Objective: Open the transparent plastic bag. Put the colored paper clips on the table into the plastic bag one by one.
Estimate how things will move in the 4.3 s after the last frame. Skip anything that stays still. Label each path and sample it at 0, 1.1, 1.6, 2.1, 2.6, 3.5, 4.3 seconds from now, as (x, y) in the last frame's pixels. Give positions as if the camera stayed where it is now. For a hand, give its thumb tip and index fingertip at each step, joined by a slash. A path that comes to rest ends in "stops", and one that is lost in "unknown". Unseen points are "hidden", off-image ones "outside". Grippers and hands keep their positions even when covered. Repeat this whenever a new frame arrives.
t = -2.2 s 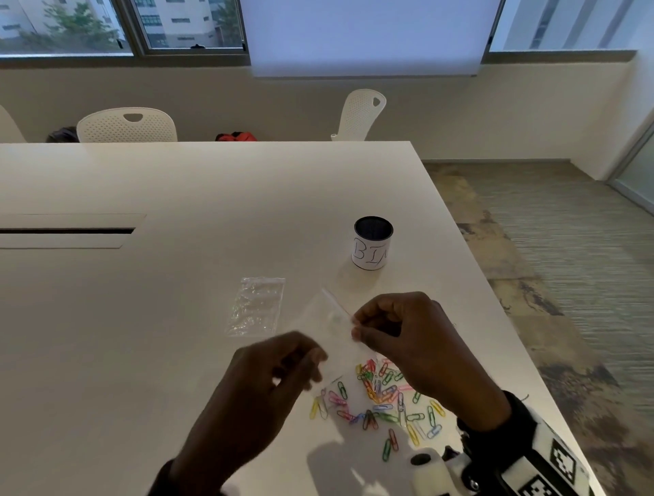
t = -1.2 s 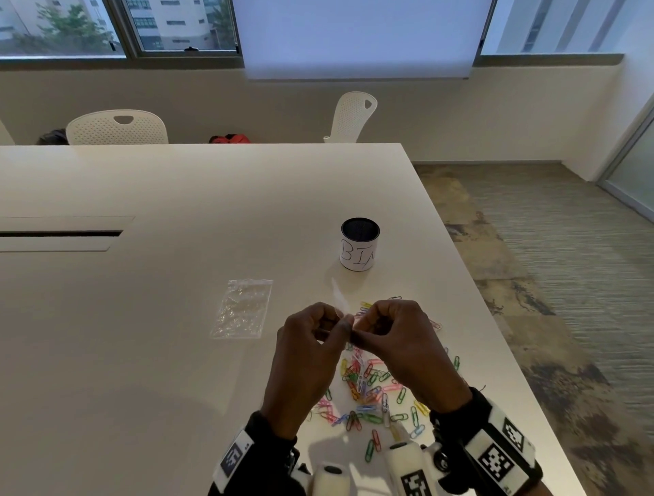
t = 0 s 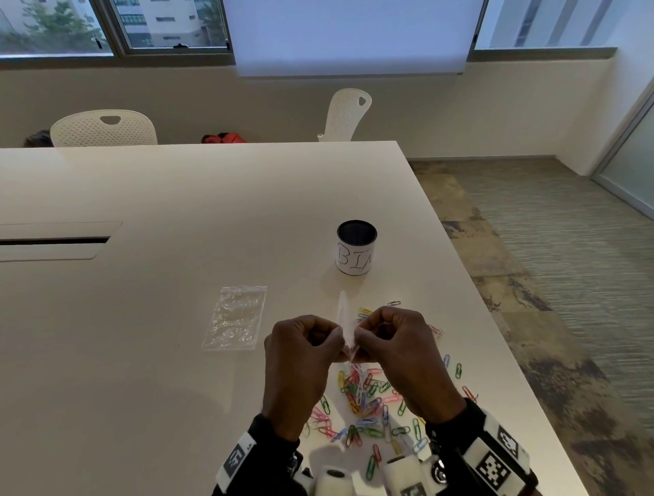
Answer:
transparent plastic zip bag: (346, 325) (343, 329) (343, 320) (342, 324) (334, 333) (316, 342) (273, 346)
left hand: (344, 330)/(345, 331) (337, 323)/(333, 325) (333, 332)/(329, 330) (328, 343)/(329, 339) (350, 366)/(324, 302) (339, 368)/(322, 304) (291, 367)/(275, 328)
right hand: (355, 334)/(358, 334) (349, 322)/(358, 313) (363, 330)/(370, 325) (358, 325)/(364, 316) (354, 321)/(357, 313) (326, 364)/(309, 332) (314, 344)/(307, 330)

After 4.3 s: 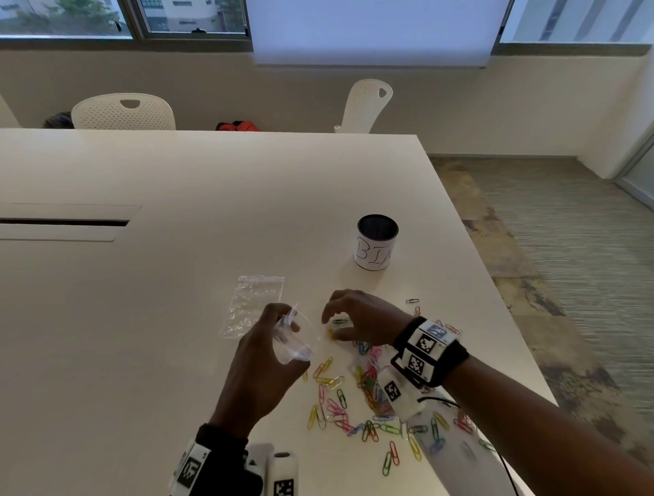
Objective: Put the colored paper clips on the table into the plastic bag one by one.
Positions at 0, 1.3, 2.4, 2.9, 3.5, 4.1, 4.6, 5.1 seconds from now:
transparent plastic zip bag: (294, 336) (314, 338) (328, 333) (325, 328) (332, 329) (335, 331) (337, 334) (336, 338)
left hand: (311, 359)/(296, 319) (330, 360)/(316, 322) (345, 354)/(333, 316) (341, 348)/(329, 314) (345, 351)/(335, 316) (348, 353)/(337, 316) (350, 356)/(338, 317) (349, 360)/(338, 323)
right hand: (333, 337)/(325, 323) (368, 333)/(367, 336) (341, 304)/(338, 300) (426, 291)/(415, 291) (401, 309)/(389, 310) (397, 360)/(376, 319) (382, 348)/(379, 343) (400, 339)/(393, 337)

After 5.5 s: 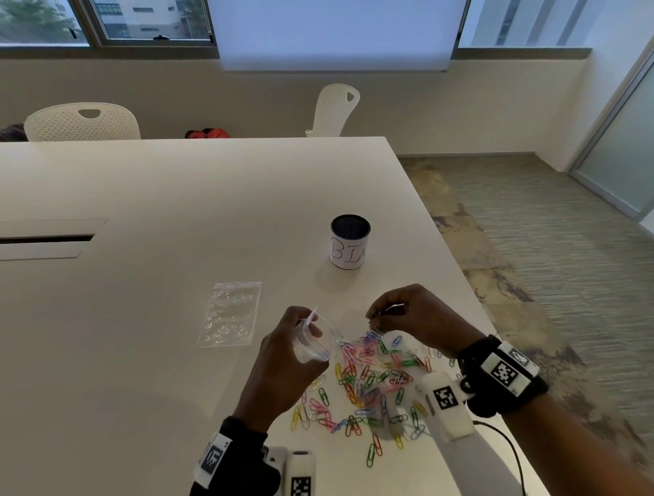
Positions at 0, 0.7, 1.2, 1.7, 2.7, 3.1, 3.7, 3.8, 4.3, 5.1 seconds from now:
transparent plastic zip bag: (316, 337) (316, 338) (299, 332) (299, 337) (301, 336) (310, 341) (307, 340) (307, 340) (269, 337) (248, 347)
small bunch of colored paper clips: (373, 324) (319, 312) hidden hidden hidden hidden hidden hidden hidden hidden
small bunch of colored paper clips: hidden hidden hidden hidden (356, 348) (343, 319) (319, 319) (315, 321) hidden hidden
left hand: (328, 359)/(317, 323) (328, 355)/(318, 323) (316, 351)/(302, 318) (315, 356)/(299, 322) (316, 357)/(303, 323) (324, 360)/(311, 326) (327, 356)/(312, 321) (326, 356)/(312, 322) (291, 353)/(272, 320) (267, 363)/(245, 331)
right hand: (376, 323)/(370, 317) (328, 320)/(325, 312) (348, 338)/(342, 316) (353, 395)/(330, 333) (357, 347)/(354, 343) (353, 320)/(350, 312) (322, 326)/(317, 314) (324, 323)/(318, 314) (318, 347)/(313, 337) (300, 393)/(295, 385)

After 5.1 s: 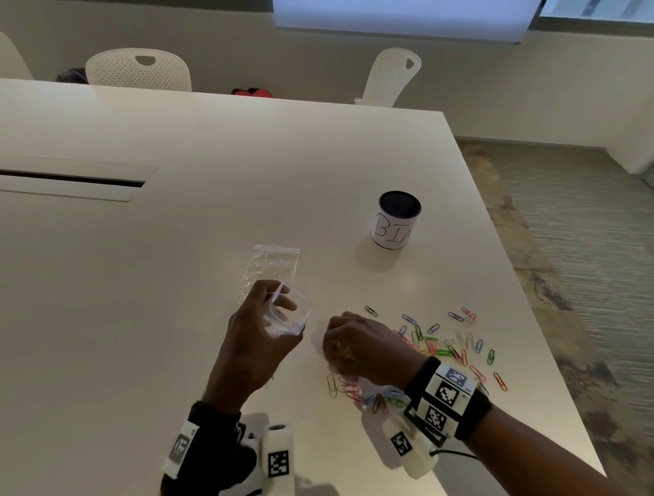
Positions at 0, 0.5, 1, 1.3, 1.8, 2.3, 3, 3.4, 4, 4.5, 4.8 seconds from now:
transparent plastic zip bag: (288, 311) (301, 309) (308, 306) (312, 308) (325, 314) (335, 319) (335, 321) (339, 320) stops
small bunch of colored paper clips: hidden hidden hidden hidden (371, 345) (383, 309) (346, 298) hidden hidden hidden hidden
left hand: (304, 330)/(288, 295) (318, 327)/(303, 293) (324, 324)/(310, 291) (328, 327)/(314, 293) (338, 332)/(327, 298) (349, 338)/(338, 303) (353, 339)/(339, 305) (353, 339)/(341, 304) stops
right hand: (331, 364)/(327, 355) (338, 382)/(330, 370) (353, 395)/(330, 350) (359, 366)/(347, 354) (373, 340)/(366, 341) (385, 306)/(382, 301) (356, 300)/(348, 293) (388, 320)/(380, 302) (387, 351)/(381, 333) (390, 353)/(380, 336) (392, 339)/(387, 341)

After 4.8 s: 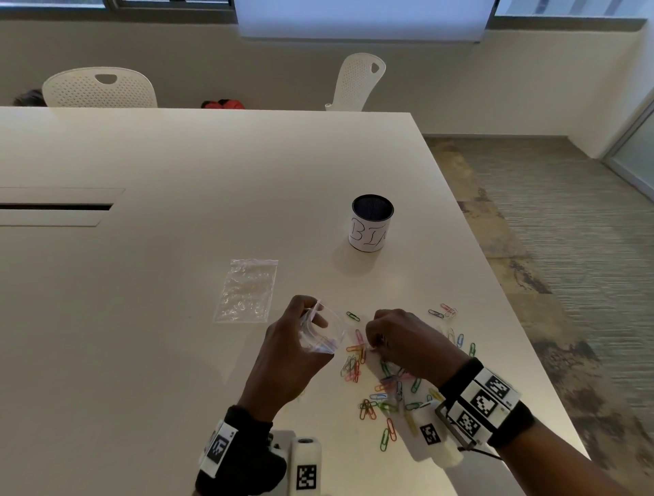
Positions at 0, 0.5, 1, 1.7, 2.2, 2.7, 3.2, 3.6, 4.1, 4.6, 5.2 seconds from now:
small bunch of colored paper clips: (373, 346) (377, 321) (333, 324) hidden hidden hidden hidden hidden hidden hidden hidden
small bunch of colored paper clips: hidden hidden hidden (354, 358) (353, 349) (354, 350) (354, 351) (356, 337) (358, 315) hidden hidden
left hand: (337, 347)/(323, 312) (340, 347)/(326, 312) (339, 351)/(326, 315) (336, 346)/(321, 312) (333, 345)/(320, 312) (337, 344)/(319, 309) (334, 343)/(320, 310) (337, 344)/(323, 309) (343, 344)/(329, 311) (349, 346)/(332, 311) (347, 344)/(338, 312)
right hand: (374, 342)/(370, 345) (377, 326)/(375, 320) (336, 322)/(330, 313) (357, 340)/(354, 298) (346, 367)/(345, 322) (330, 365)/(334, 333) (356, 361)/(345, 345) (376, 339)/(373, 340) (357, 310)/(355, 301) (362, 302)/(357, 293) (454, 310)/(439, 307)

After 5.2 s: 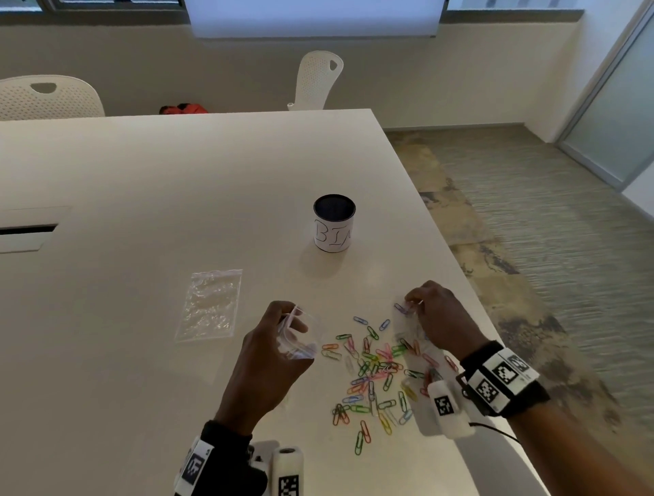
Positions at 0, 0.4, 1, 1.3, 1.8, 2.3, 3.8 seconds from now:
small bunch of colored paper clips: hidden hidden hidden (356, 360) (361, 343) (320, 317) hidden
right hand: (422, 304)/(407, 302) (363, 324)/(354, 314) (360, 397)/(341, 337) (347, 371)/(341, 354) (365, 341)/(359, 341) (328, 319)/(324, 310) (367, 399)/(339, 345)

